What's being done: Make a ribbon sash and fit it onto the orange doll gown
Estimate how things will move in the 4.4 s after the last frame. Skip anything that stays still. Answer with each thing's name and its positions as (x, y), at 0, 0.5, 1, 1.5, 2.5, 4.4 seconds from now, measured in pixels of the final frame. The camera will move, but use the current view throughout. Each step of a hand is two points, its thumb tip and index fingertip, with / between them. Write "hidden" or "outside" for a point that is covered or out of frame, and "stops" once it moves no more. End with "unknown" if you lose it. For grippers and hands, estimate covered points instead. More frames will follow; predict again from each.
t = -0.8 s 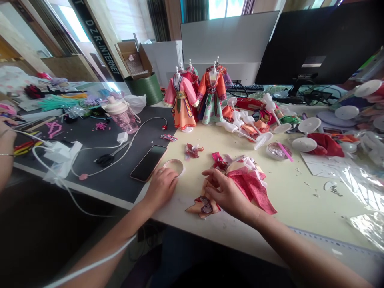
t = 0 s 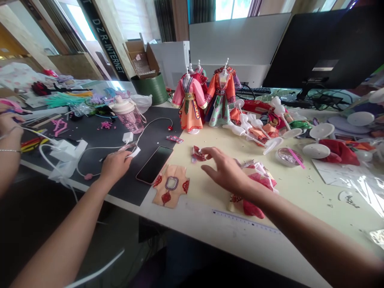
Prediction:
peach patterned fabric bodice piece: (171, 185) (175, 186) (191, 181) stops
red and cream panelled doll skirt: (253, 189) (258, 194) (266, 206) (277, 212) (273, 208) (262, 207)
pink and white fabric piece: (231, 166) (231, 166) (234, 167) (220, 155) (203, 156) (205, 162)
small red and orange fabric piece: (199, 154) (199, 154) (199, 154) (199, 154) (198, 169) hidden
left hand: (131, 157)/(132, 156) (168, 180)/(171, 173) (220, 174)/(225, 170) (216, 145)/(214, 153) (201, 158)/(203, 156) (208, 155)/(212, 155)
right hand: (205, 167)/(202, 153) (260, 180)/(261, 166) (281, 204)/(280, 203) (310, 219)/(307, 220) (302, 228)/(302, 227) (295, 232)/(297, 233)

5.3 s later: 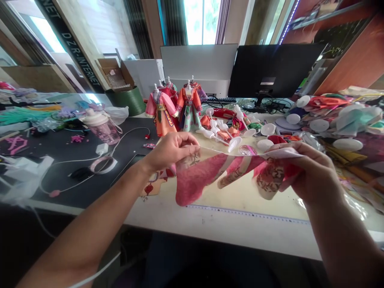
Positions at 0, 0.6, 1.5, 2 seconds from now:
red and cream panelled doll skirt: (231, 170) (250, 186) (219, 179) (221, 177)
left hand: (201, 149)/(199, 149) (199, 168)/(198, 171) (186, 189)/(189, 177) (193, 178)/(191, 183)
right hand: (284, 152)/(281, 152) (310, 146)/(307, 145) (227, 192)/(219, 185) (213, 202)/(204, 198)

